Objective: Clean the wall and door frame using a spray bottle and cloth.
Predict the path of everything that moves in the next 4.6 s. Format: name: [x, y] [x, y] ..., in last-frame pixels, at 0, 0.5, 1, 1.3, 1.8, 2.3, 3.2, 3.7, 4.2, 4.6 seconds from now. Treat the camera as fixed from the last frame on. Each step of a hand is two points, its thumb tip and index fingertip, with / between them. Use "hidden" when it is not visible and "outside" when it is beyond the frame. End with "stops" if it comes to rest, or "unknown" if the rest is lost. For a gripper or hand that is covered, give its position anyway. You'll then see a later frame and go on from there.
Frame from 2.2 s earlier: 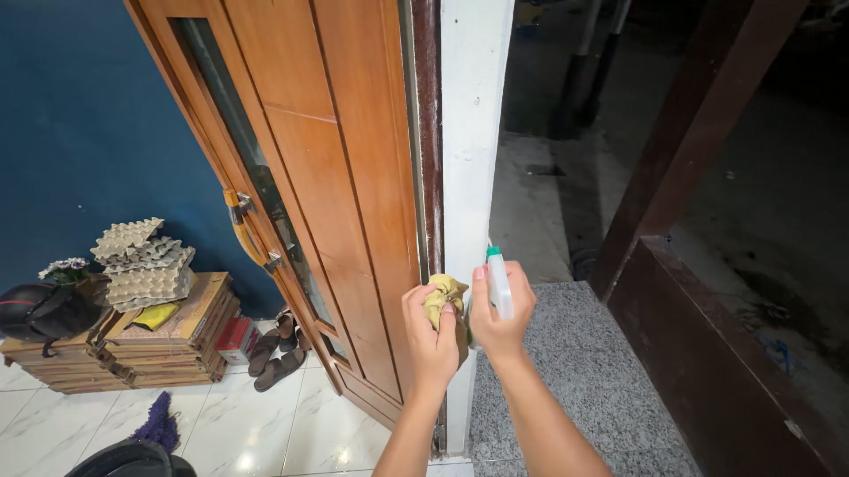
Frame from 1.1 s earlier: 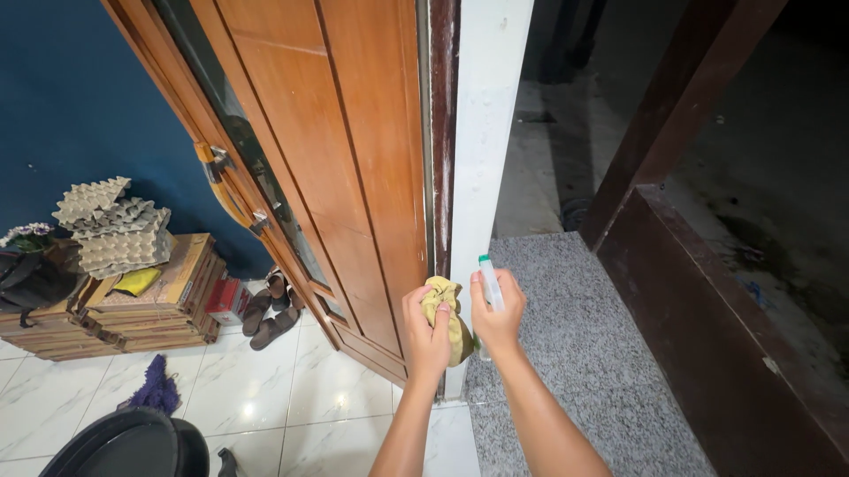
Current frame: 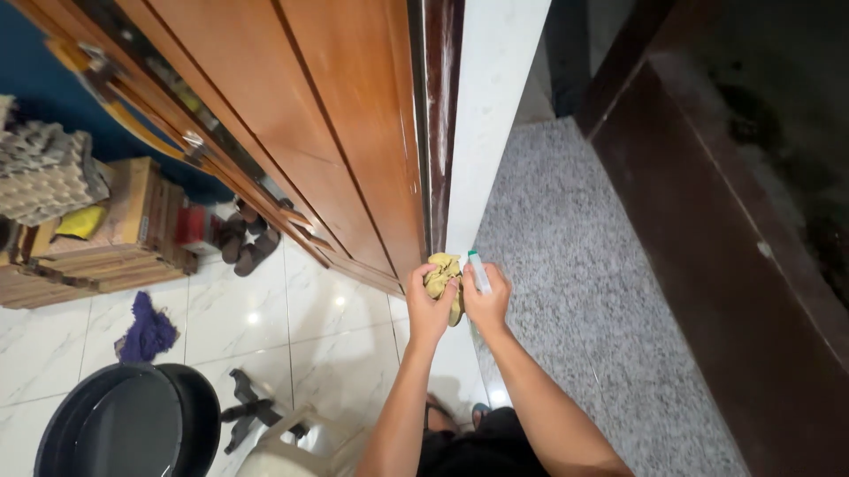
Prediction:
clear spray bottle with green nozzle: [480, 278] [472, 282] [452, 256] [443, 247] [439, 249] [437, 270] [442, 273] [444, 270] [424, 288] [412, 284]
yellow cloth: [444, 280] [445, 283] [429, 260] [423, 249] [422, 250] [424, 268] [431, 268] [434, 265] [428, 279] [425, 280]
left hand: [453, 282]/[434, 268] [452, 286]/[439, 273] [435, 263]/[424, 254] [429, 254]/[420, 246] [427, 253]/[419, 246] [427, 273]/[423, 268] [440, 284]/[434, 267] [441, 281]/[437, 261] [424, 281]/[423, 274] [415, 282]/[410, 274]
right hand: [468, 268]/[472, 273] [460, 272]/[465, 277] [441, 248]/[445, 247] [435, 240]/[439, 241] [431, 242]/[435, 245] [430, 264]/[435, 267] [435, 263]/[439, 265] [436, 262]/[440, 260] [433, 283]/[440, 286] [428, 280]/[423, 278]

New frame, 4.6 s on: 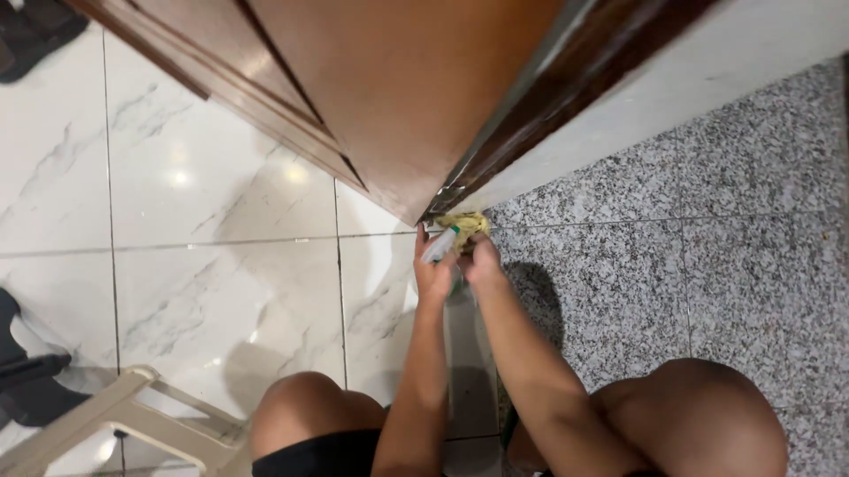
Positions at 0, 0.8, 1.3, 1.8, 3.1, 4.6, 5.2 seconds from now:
clear spray bottle with green nozzle: [444, 254] [449, 257] [470, 275] [526, 345] hidden hidden hidden
yellow cloth: [466, 229] [467, 221] [490, 223] [543, 231] hidden hidden hidden
left hand: [451, 253]/[443, 233] [462, 251]/[453, 234] [487, 277]/[481, 257] [560, 350]/[552, 315] unknown
right hand: [472, 232]/[462, 224] [482, 217]/[469, 212] [505, 220]/[486, 210] [567, 227]/[539, 211] unknown

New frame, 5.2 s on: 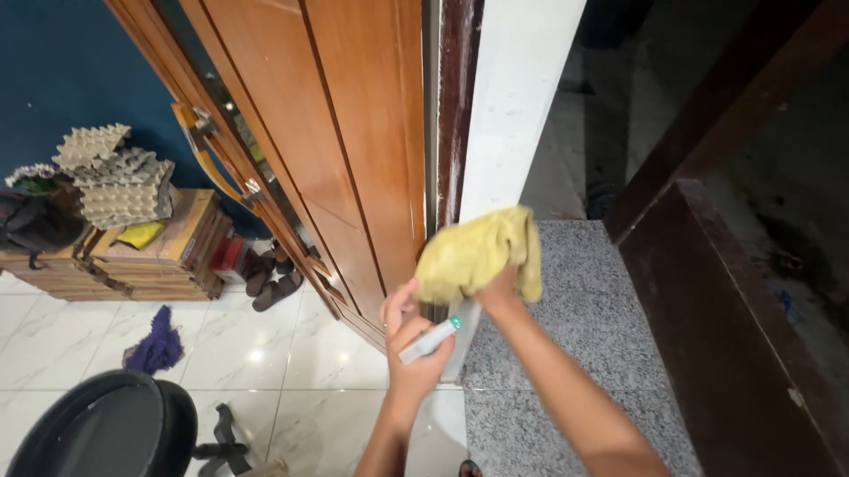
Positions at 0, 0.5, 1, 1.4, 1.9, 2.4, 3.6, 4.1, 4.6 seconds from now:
clear spray bottle with green nozzle: [431, 344] [402, 309] [396, 308] [403, 302] [402, 308] [389, 328] [234, 470] [192, 443] [232, 420]
yellow cloth: [478, 254] [472, 248] [465, 275] [498, 216] [501, 202] [459, 246] [244, 424] [188, 420] [235, 393]
cream plastic stool: [269, 469] [269, 469] [269, 469] [269, 469] [269, 469] [269, 469] [269, 469] [197, 366] [231, 339]
left hand: [448, 330]/[434, 336] [426, 300]/[409, 300] [432, 300]/[419, 284] [427, 293]/[409, 292] [424, 300]/[412, 302] [409, 324]/[401, 323] [215, 441]/[216, 452] [177, 416]/[163, 429] [224, 387]/[223, 397]
right hand: [450, 261]/[471, 225] [443, 220]/[465, 187] [479, 250]/[501, 224] [488, 260]/[508, 234] [487, 276]/[504, 250] [398, 272]/[413, 242] [267, 412]/[257, 421] [239, 354]/[260, 331] [293, 335]/[304, 322]

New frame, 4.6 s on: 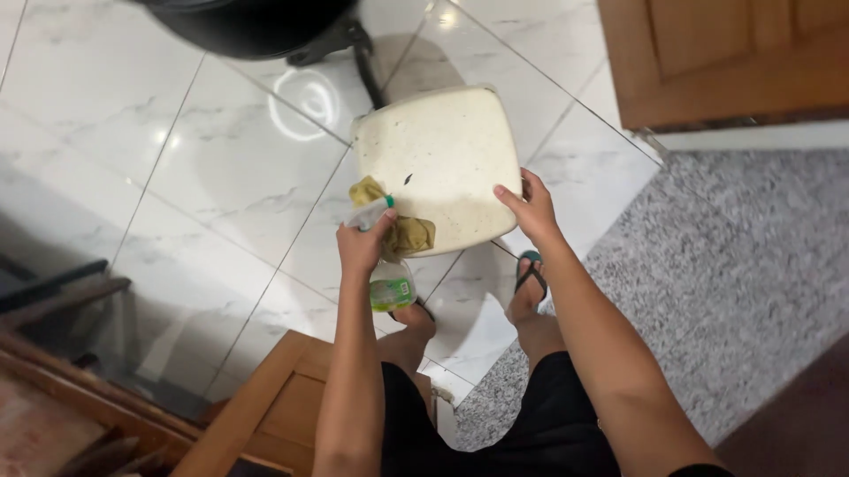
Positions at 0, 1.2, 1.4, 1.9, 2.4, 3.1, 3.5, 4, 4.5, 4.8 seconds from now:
clear spray bottle with green nozzle: [382, 258] [504, 315] [550, 369] outside outside hidden hidden hidden hidden hidden
yellow cloth: [398, 225] [524, 264] [573, 318] outside hidden hidden hidden hidden hidden hidden
left hand: [392, 213]/[382, 214] [535, 307]/[523, 289] [582, 378]/[575, 353] outside unknown
right hand: [496, 188]/[516, 169] [571, 304]/[598, 269] [552, 387]/[580, 323] outside outside unknown

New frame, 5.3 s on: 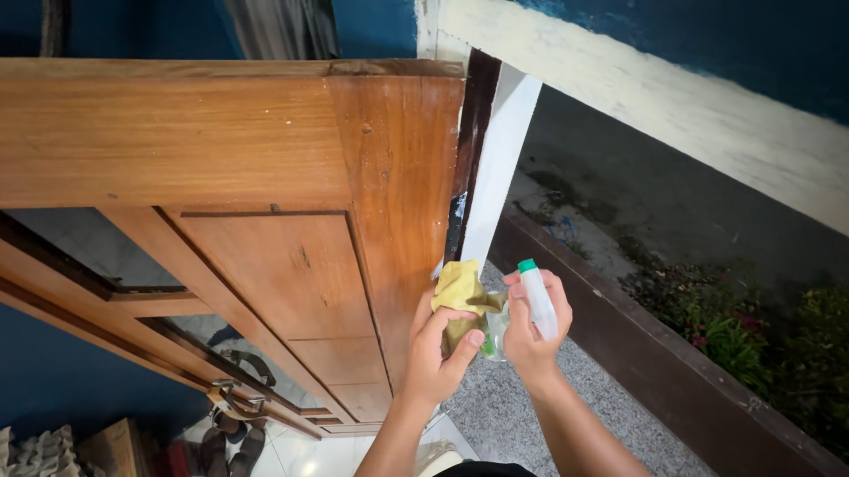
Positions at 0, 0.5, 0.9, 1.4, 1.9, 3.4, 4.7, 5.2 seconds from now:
clear spray bottle with green nozzle: [520, 315] [532, 278] [527, 247] [528, 244] [515, 289] [465, 381] [462, 379] [461, 369]
yellow cloth: [462, 295] [468, 259] [455, 247] [459, 243] [472, 292] [449, 352] [464, 350] [487, 324]
left hand: [481, 332]/[472, 316] [498, 306]/[482, 269] [486, 299]/[473, 248] [493, 298]/[479, 246] [497, 326]/[490, 294] [476, 395]/[465, 358] [466, 392]/[467, 365] [466, 384]/[464, 356]
right hand: [518, 289]/[518, 285] [520, 250]/[518, 246] [513, 222]/[506, 225] [511, 218]/[509, 220] [502, 275]/[499, 274] [455, 371]/[464, 349] [463, 352]/[455, 356] [494, 318]/[487, 312]

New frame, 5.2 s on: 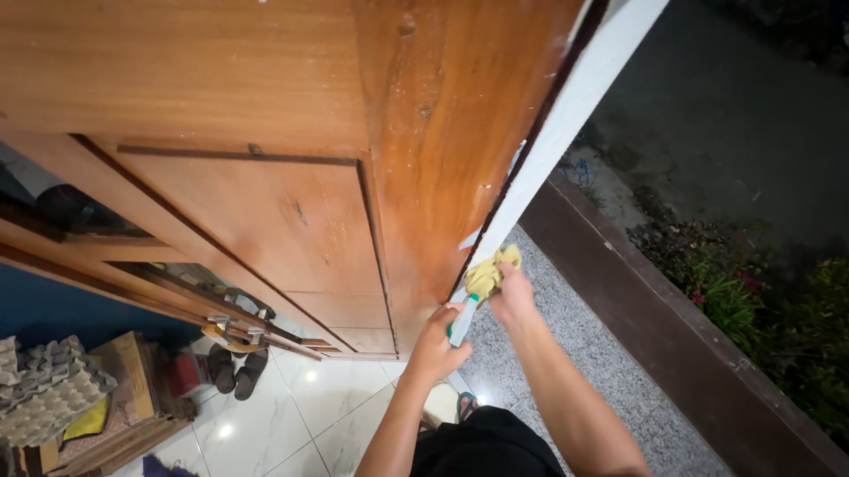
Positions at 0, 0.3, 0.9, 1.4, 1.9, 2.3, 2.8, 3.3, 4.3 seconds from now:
clear spray bottle with green nozzle: [462, 325] [462, 318] [454, 312] [459, 288] [467, 282] [480, 271] [498, 274] [499, 269] [485, 296]
yellow cloth: [490, 272] [492, 256] [477, 264] [494, 191] [504, 193] [538, 179] [546, 156] [525, 159] [534, 135]
left hand: [467, 340]/[465, 311] [473, 329]/[469, 298] [468, 328]/[465, 303] [486, 304]/[475, 288] [497, 292]/[486, 277] [515, 288]/[498, 270] [536, 302]/[517, 275] [534, 297]/[517, 278] [525, 314]/[505, 292]
right hand: [497, 265]/[490, 259] [496, 255]/[498, 239] [481, 254]/[476, 250] [507, 181]/[511, 160] [504, 188]/[514, 181] [512, 184]/[534, 165] [522, 152]/[547, 126] [520, 148]/[562, 110] [543, 94]/[560, 58]

